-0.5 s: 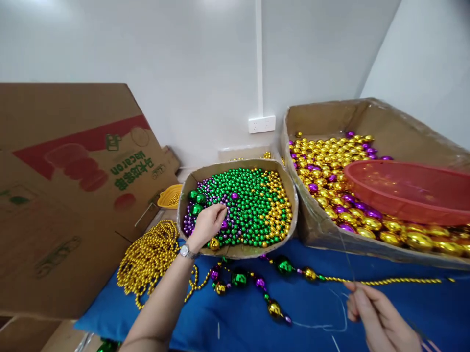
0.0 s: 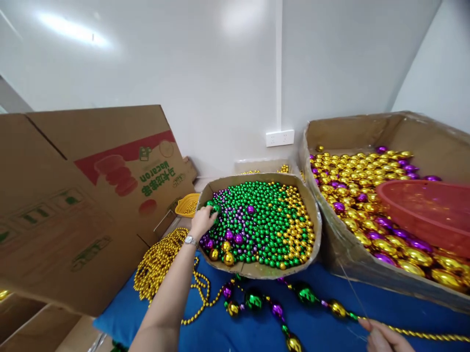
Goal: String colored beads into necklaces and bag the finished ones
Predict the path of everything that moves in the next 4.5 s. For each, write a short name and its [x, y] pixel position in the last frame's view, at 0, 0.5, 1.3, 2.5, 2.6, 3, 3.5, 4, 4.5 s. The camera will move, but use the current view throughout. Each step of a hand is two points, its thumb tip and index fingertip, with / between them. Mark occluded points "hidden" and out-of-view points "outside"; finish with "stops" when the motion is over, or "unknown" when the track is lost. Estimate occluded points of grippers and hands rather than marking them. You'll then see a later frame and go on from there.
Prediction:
long threaded needle: [339, 295] [299, 293] [309, 301] [326, 284] [325, 288] [315, 287] [327, 313] [327, 305] [343, 297]
large green bead: [214, 207] [245, 228] [297, 270] [346, 307] [342, 305] [333, 303] [337, 320] [337, 333] outside
small gold bead: hidden hidden hidden hidden [293, 242] [295, 253] [318, 297] [330, 303] hidden
left hand: [217, 211]/[214, 209] [234, 217]/[243, 216] [297, 277]/[279, 243] [299, 239]/[300, 237] [295, 236]/[298, 234] [296, 251]/[296, 247] [321, 296]/[317, 288] [324, 296]/[328, 299] [269, 246]/[270, 243]

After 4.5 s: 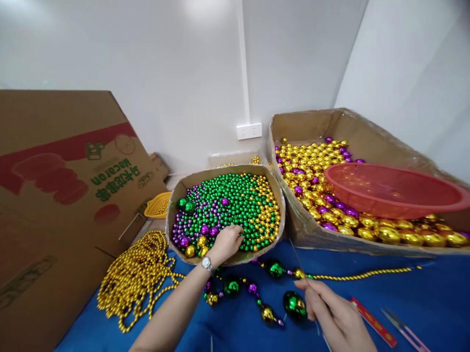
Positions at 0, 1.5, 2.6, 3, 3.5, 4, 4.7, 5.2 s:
long threaded needle: [300, 266] [332, 263] [266, 270] [268, 272] [274, 274] [283, 275] [288, 259] [288, 261]
large purple bead: [214, 233] hidden [246, 240] [249, 242] [256, 250] [273, 262] [297, 271] [297, 273]
left hand: [243, 235]/[244, 232] [221, 228]/[224, 224] [244, 232]/[242, 230] [249, 236]/[248, 233] [263, 252]/[253, 237] [266, 257]/[260, 238] [250, 222]/[252, 221] [247, 236]/[247, 234]
right hand: [309, 291]/[295, 285] [330, 298]/[316, 283] [294, 300]/[281, 291] [293, 302]/[280, 293] [294, 297]/[282, 288] [299, 295]/[288, 285] [310, 294]/[300, 281] [309, 292]/[299, 282]

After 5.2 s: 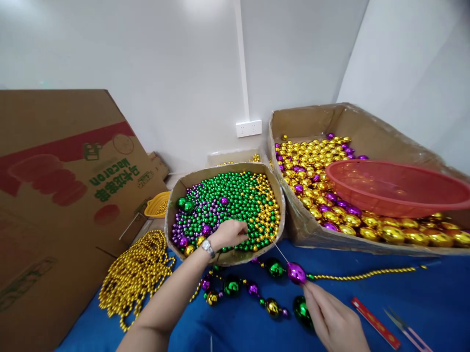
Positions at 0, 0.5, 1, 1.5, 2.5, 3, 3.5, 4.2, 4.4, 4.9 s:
long threaded needle: [287, 261] [271, 261] [271, 265] [272, 268] [264, 268] [266, 269] [274, 271] [272, 268] [269, 264] [268, 263]
large purple bead: [296, 274] [284, 278] [283, 277] [282, 281] [277, 284] [276, 278] [292, 293] [295, 290] stops
small green bead: hidden [273, 269] [273, 269] [275, 273] [270, 275] [268, 271] [284, 282] [284, 278] [280, 274] [281, 274]
large gold bead: [201, 242] [201, 242] [201, 242] [214, 243] [246, 245] [253, 255] [274, 272] [273, 268] [269, 264] [268, 263]
small purple bead: hidden hidden hidden hidden hidden hidden hidden [242, 232] [245, 237] [248, 244]
left hand: [246, 236]/[246, 234] [251, 234]/[253, 232] [259, 247]/[262, 244] [207, 237]/[205, 227] [241, 239]/[247, 235] [253, 254]/[254, 245] [255, 257]/[260, 244] [243, 231]/[246, 229] [242, 235]/[248, 233] [247, 240]/[249, 242]
right hand: [309, 294]/[298, 283] [300, 297]/[289, 288] [300, 296]/[290, 287] [298, 300]/[290, 290] [296, 303]/[285, 294] [295, 301]/[283, 286] [299, 294]/[295, 283] [304, 291]/[300, 283] stops

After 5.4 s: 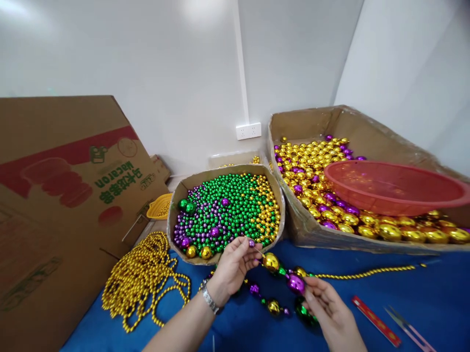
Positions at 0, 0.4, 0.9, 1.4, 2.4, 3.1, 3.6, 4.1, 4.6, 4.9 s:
partly strung bead necklace: [253, 289] [253, 289] [253, 289] [255, 289] [233, 286] stops
long threaded needle: [271, 262] [273, 262] [299, 265] [318, 298] [306, 267] [291, 271] [280, 274] [285, 276] [282, 272] [283, 266]
large purple bead: [296, 284] [298, 283] [320, 282] [314, 293] [302, 313] stops
small green bead: [283, 272] [284, 271] [307, 271] hidden hidden hidden hidden hidden hidden hidden
large gold bead: [270, 262] [274, 262] [295, 261] [311, 301] [296, 300] stops
small purple bead: [251, 243] [254, 244] [285, 253] hidden hidden hidden hidden hidden hidden hidden
large green bead: [189, 208] [189, 208] [189, 208] [189, 208] [189, 208] [210, 214] [256, 238] [265, 247] [278, 268] [295, 279]
left hand: [249, 239]/[250, 242] [252, 240]/[254, 241] [286, 252]/[286, 248] [311, 291]/[317, 291] [249, 238]/[249, 236] [212, 208]/[213, 207] [252, 230]/[254, 225] [270, 251]/[259, 232] [286, 279]/[270, 248] [272, 252]/[273, 238]
right hand: [305, 288]/[304, 280] [308, 289]/[307, 281] [329, 288]/[329, 281] [318, 314]/[312, 300] [319, 299]/[312, 291] unknown

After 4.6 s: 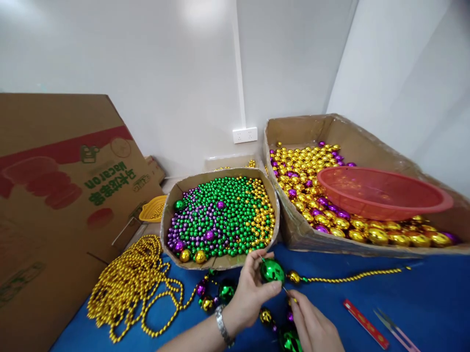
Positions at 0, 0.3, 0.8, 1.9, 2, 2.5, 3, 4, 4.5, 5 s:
partly strung bead necklace: [228, 292] [228, 292] [228, 292] [273, 312] [273, 314] [279, 314] [272, 309] [230, 316] [233, 320] [233, 320]
long threaded needle: [276, 277] [278, 271] [285, 266] [307, 278] [315, 284] [337, 282] [354, 288] [314, 294] [335, 280] [285, 272]
large green bead: [272, 273] [289, 284] [297, 283] [309, 279] [318, 285] [333, 289] [341, 299] [305, 325] [300, 325] [300, 325]
small gold bead: hidden hidden [258, 234] [295, 263] [306, 272] hidden hidden [311, 315] [309, 308] [309, 308]
large purple bead: [210, 236] [210, 236] [210, 236] [210, 236] [210, 236] [210, 236] [210, 236] [210, 236] [210, 236] [222, 236]
left hand: [281, 284]/[265, 252] [267, 256]/[268, 242] [264, 238]/[264, 236] [296, 263]/[293, 256] [305, 268]/[304, 266] [337, 270]/[339, 274] outside/[333, 314] [315, 344]/[310, 314] [271, 285]/[270, 263] [224, 235]/[225, 229]
right hand: [297, 306]/[287, 293] [302, 304]/[295, 303] [312, 306]/[304, 302] [327, 298]/[317, 292] [332, 299]/[322, 293] [343, 295]/[334, 283] [355, 290]/[351, 287] [318, 304]/[316, 294] [336, 294]/[335, 284] [303, 313]/[294, 297]

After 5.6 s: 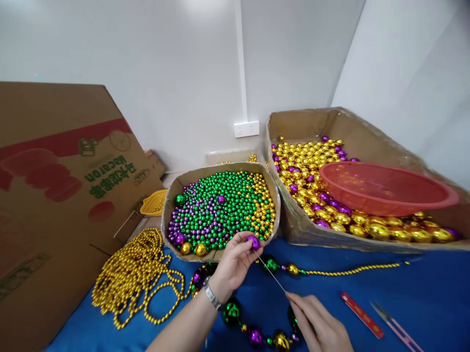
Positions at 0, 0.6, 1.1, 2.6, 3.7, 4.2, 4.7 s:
partly strung bead necklace: [232, 312] [232, 312] [232, 312] [232, 312] [270, 331] [294, 334] [329, 328]
long threaded needle: [272, 274] [276, 276] [284, 288] [302, 263] [460, 267] outside outside
large green bead: [295, 318] [295, 318] [295, 318] [295, 318] [307, 317] [302, 319] [324, 314]
small gold bead: [307, 300] [307, 300] [307, 300] [307, 300] hidden [303, 295] [336, 302]
large purple bead: [253, 242] [253, 245] [270, 265] [298, 277] [318, 300] [323, 295] [330, 289]
small green bead: hidden hidden hidden [273, 245] hidden hidden [331, 277]
left hand: [252, 240]/[251, 234] [260, 248]/[254, 239] [278, 274]/[260, 239] [277, 246]/[277, 239] [338, 288]/[336, 296] [336, 278]/[330, 286] [343, 255]/[338, 263]
right hand: [296, 309]/[284, 293] [298, 312]/[286, 295] [299, 311]/[287, 296] [316, 298]/[305, 287] [391, 270]/[385, 277] outside outside

